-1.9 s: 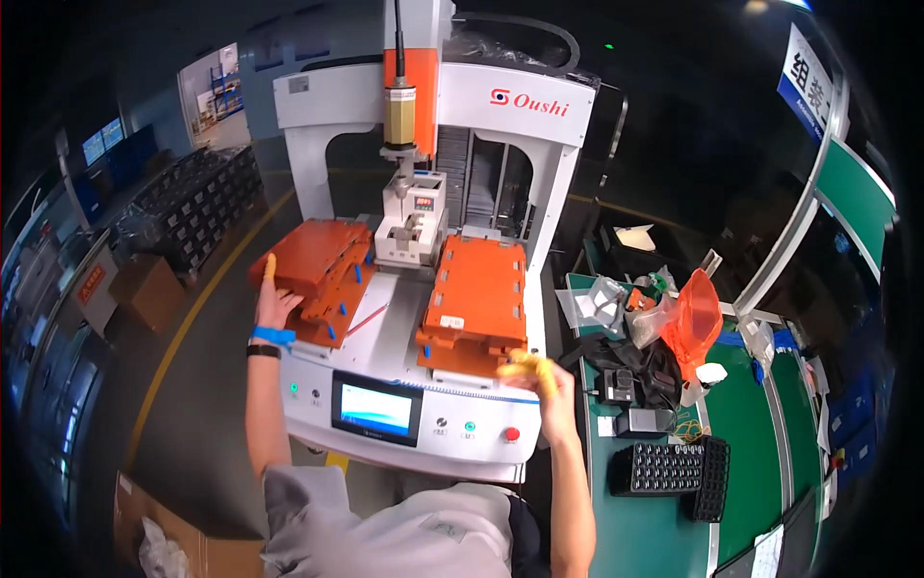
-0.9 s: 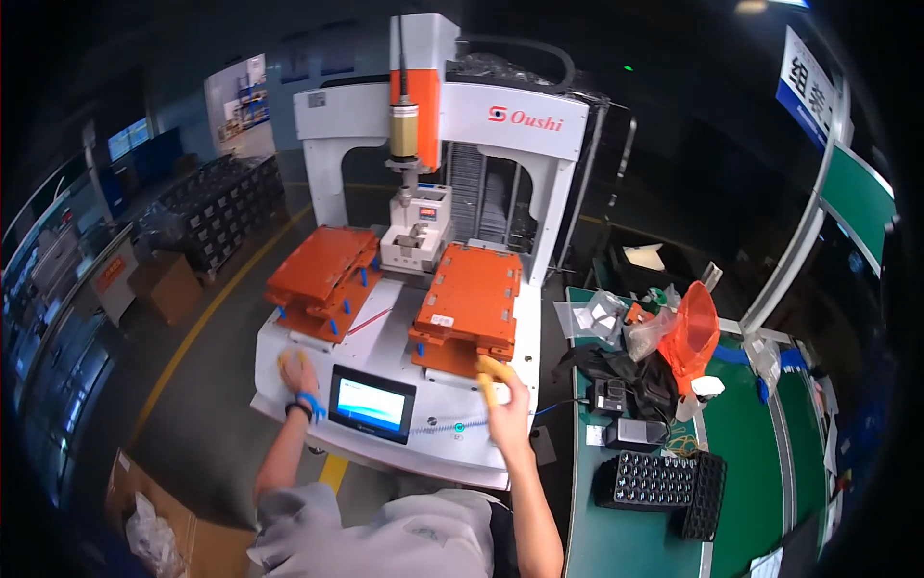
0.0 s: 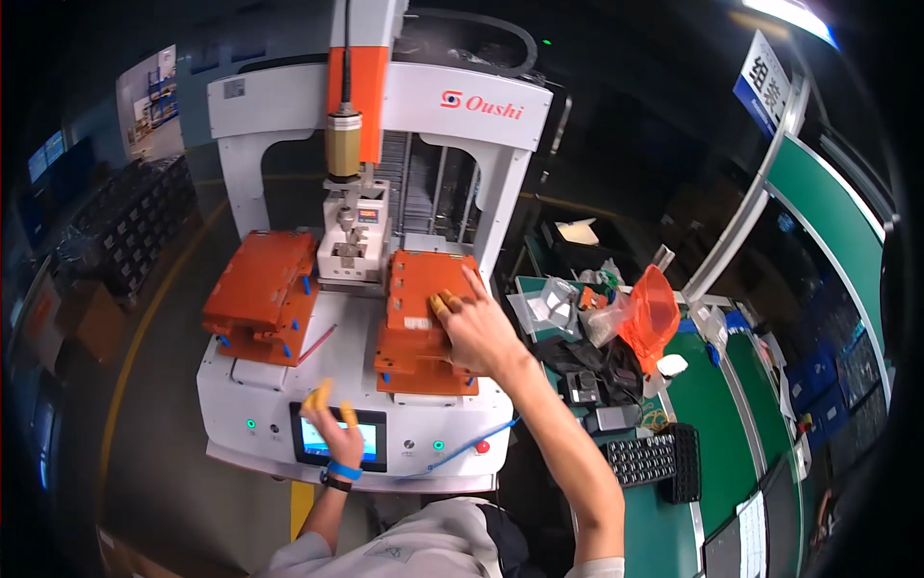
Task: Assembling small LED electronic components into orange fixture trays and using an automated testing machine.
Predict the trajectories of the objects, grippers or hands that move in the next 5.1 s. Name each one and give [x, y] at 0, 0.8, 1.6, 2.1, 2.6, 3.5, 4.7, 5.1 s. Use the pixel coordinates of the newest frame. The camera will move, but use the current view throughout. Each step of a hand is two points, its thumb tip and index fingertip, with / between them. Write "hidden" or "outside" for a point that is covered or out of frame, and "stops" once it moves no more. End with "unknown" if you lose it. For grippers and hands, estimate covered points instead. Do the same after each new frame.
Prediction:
orange hinged fixture tray: [430, 306] [466, 417] outside [626, 568] [644, 574] [679, 574] [674, 554] [674, 554]
left hand: [339, 408]/[327, 394] [416, 403]/[443, 393] [555, 508]/[562, 516] [597, 515]/[595, 530] [587, 555]/[605, 542] [583, 568]/[599, 551] stops
right hand: [450, 338]/[443, 307] [475, 502]/[465, 470] outside outside outside outside outside outside

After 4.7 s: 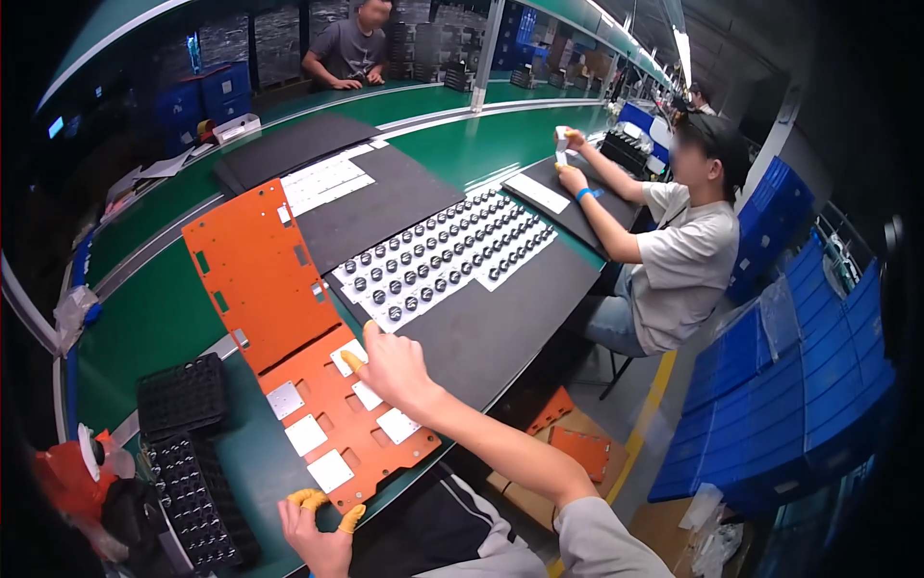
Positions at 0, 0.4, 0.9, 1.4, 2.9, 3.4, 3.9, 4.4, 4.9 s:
square LED board with black lens: [348, 358] [350, 360] [418, 301] [469, 348] [468, 347] [474, 301] [475, 293] stops
square LED board with black lens: [399, 423] [399, 423] [399, 423] [399, 423] [399, 423] [399, 423] [399, 423] [405, 422] [455, 336]
left hand: [365, 508]/[327, 500] [368, 507]/[328, 500] [348, 517]/[321, 499] [354, 517]/[321, 497] [366, 515]/[326, 499] [370, 514]/[326, 501] [365, 512]/[329, 500] [353, 499]/[329, 499] [340, 485]/[325, 494]
right hand: [349, 351]/[376, 340] [352, 340]/[370, 345] [418, 311]/[437, 305] [498, 364]/[520, 344] [471, 347]/[488, 335] [486, 307]/[481, 293] [484, 299]/[478, 285] [422, 404]/[438, 403] [472, 347]/[465, 324]

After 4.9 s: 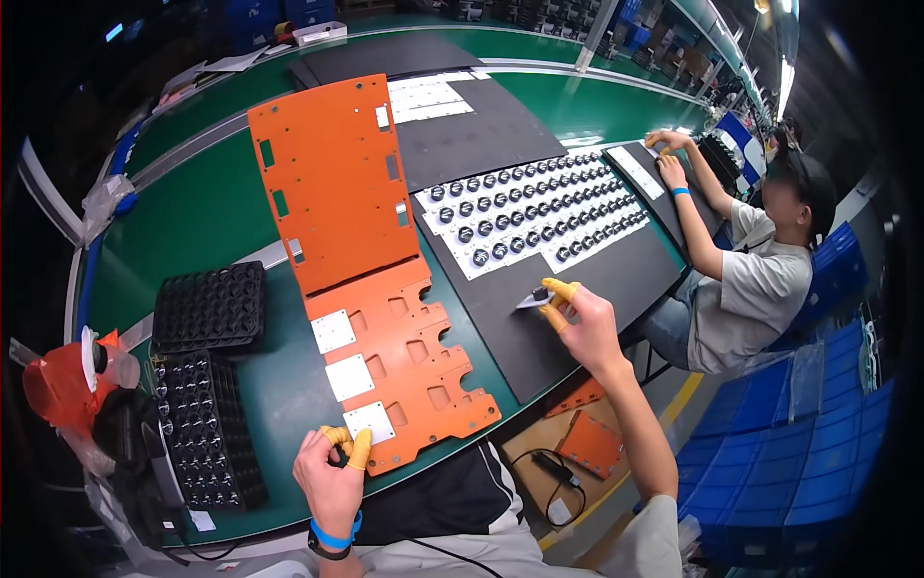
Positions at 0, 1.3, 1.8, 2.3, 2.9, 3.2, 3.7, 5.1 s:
square LED board with black lens: [536, 299] [539, 260] [542, 265] [542, 265] hidden hidden hidden hidden
square LED board with black lens: [370, 423] [365, 424] [403, 479] [533, 305] [530, 270] [531, 267] [533, 267] hidden
square LED board with black lens: [349, 377] [349, 377] [349, 377] [349, 377] [349, 377] [349, 377] [350, 375] [510, 277]
left hand: [364, 437]/[345, 445] [365, 433]/[347, 442] [387, 471]/[406, 456] [375, 454]/[373, 455] [355, 438]/[355, 444] [349, 437]/[350, 443] [346, 386]/[334, 391] [346, 395]/[337, 370]
right hand: [543, 314]/[543, 288] [539, 264]/[545, 245] [425, 480]/[419, 447] [537, 317]/[543, 299] [534, 275]/[541, 257] [534, 273]/[540, 255] [545, 273]/[548, 256] [514, 284]/[518, 266]

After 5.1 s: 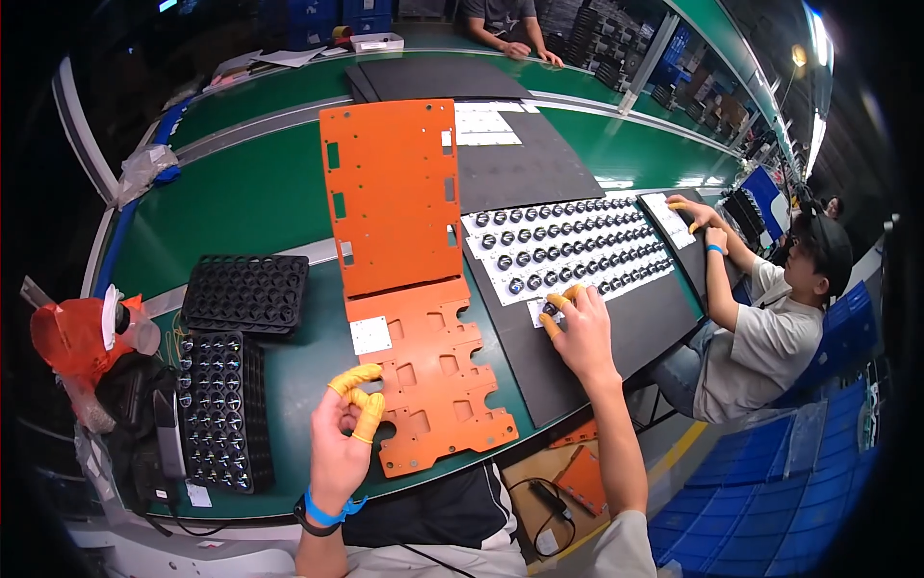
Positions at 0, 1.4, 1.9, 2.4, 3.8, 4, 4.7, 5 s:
square LED board with black lens: [371, 335] [475, 353] [531, 315] stops
bunch of small white LED boards: hidden hidden hidden hidden [494, 140] [493, 143] [500, 152] [499, 167]
left hand: [381, 397]/[376, 372] [414, 398]/[416, 378] [360, 392]/[360, 373] [364, 399]/[364, 381] [347, 409]/[354, 408] [342, 437]/[339, 417] [343, 419]/[343, 402] [348, 397]/[355, 394]
right hand: [548, 317]/[554, 300] [490, 364]/[494, 336] [534, 320]/[541, 304] [533, 318]/[541, 302] [488, 149]/[515, 134] [466, 131]/[498, 126] [480, 147]/[508, 138] [476, 166]/[503, 151]

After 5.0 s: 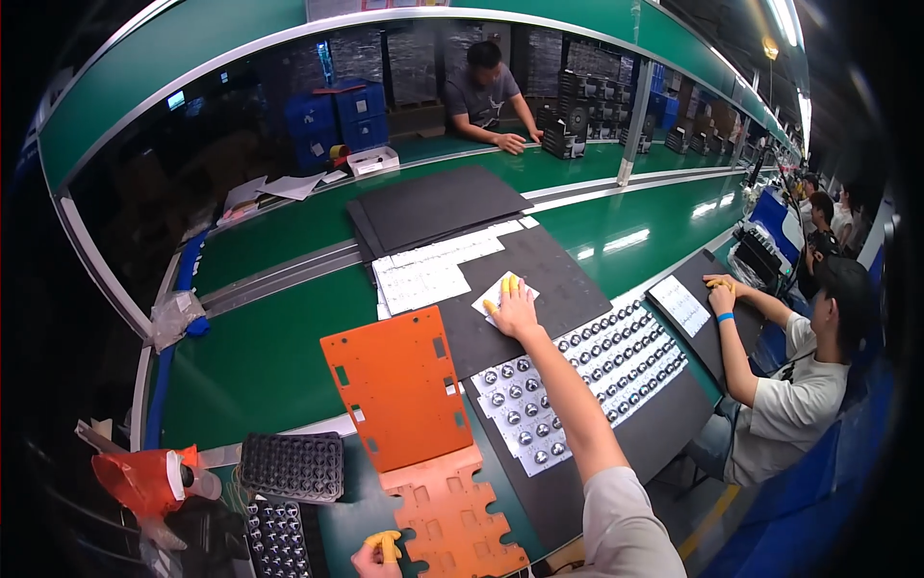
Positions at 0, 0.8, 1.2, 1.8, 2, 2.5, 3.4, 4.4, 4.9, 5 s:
bunch of small white LED boards: [505, 298] [479, 321] [479, 343] [482, 464] [480, 462] [480, 465] [486, 464] [485, 471] stops
left hand: [390, 537]/[396, 533] [395, 542]/[404, 538] [449, 451]/[504, 450] [477, 433]/[483, 457] [472, 427]/[492, 448] [460, 424]/[494, 432] [456, 422]/[505, 424] [483, 430]/[495, 450] [472, 426]/[496, 443] [480, 430]/[488, 453]
right hand: [483, 301]/[507, 277] [469, 333]/[470, 329] [488, 367]/[492, 360] [479, 347]/[485, 343] [488, 344]/[492, 344] [490, 414]/[491, 405] [501, 434]/[501, 427] [485, 322]/[490, 321] [494, 397]/[507, 390] [500, 347]/[510, 344]

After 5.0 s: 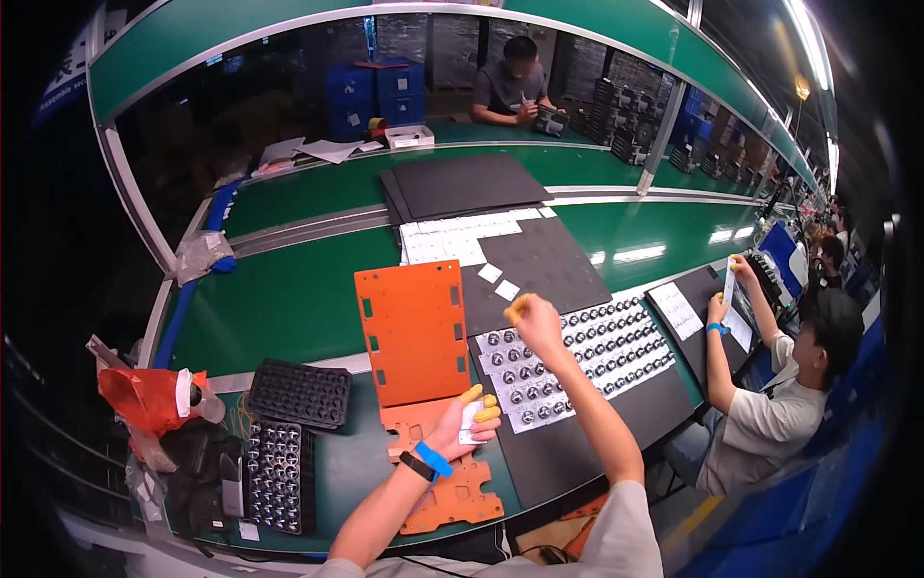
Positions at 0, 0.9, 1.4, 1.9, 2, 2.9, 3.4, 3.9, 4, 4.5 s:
bunch of small white LED boards: [472, 422] [472, 419] [479, 420] [457, 445] [438, 470] [365, 530] [353, 534] [357, 548] [360, 549] [365, 544]
small white LED board: [489, 273] [489, 273] [498, 277] [485, 407] [438, 448] [381, 504] [355, 527] [380, 538] [385, 539] [388, 535]
small black round lens: hidden hidden hidden hidden hidden hidden [344, 516] [410, 529] stops
left hand: [479, 384]/[484, 405] [472, 380]/[489, 400] [477, 388]/[501, 401] [440, 399]/[482, 416] [422, 429]/[461, 440] [366, 508]/[381, 515] [352, 525]/[369, 505] [402, 547]/[386, 514] [407, 545]/[388, 513] [411, 544]/[392, 512]
right hand: [507, 314]/[516, 314] [497, 339]/[503, 335] [511, 277]/[514, 277] [490, 394]/[491, 387] [466, 437]/[465, 431] [261, 462]/[280, 454] [352, 524]/[345, 509] [414, 535]/[411, 521] stops

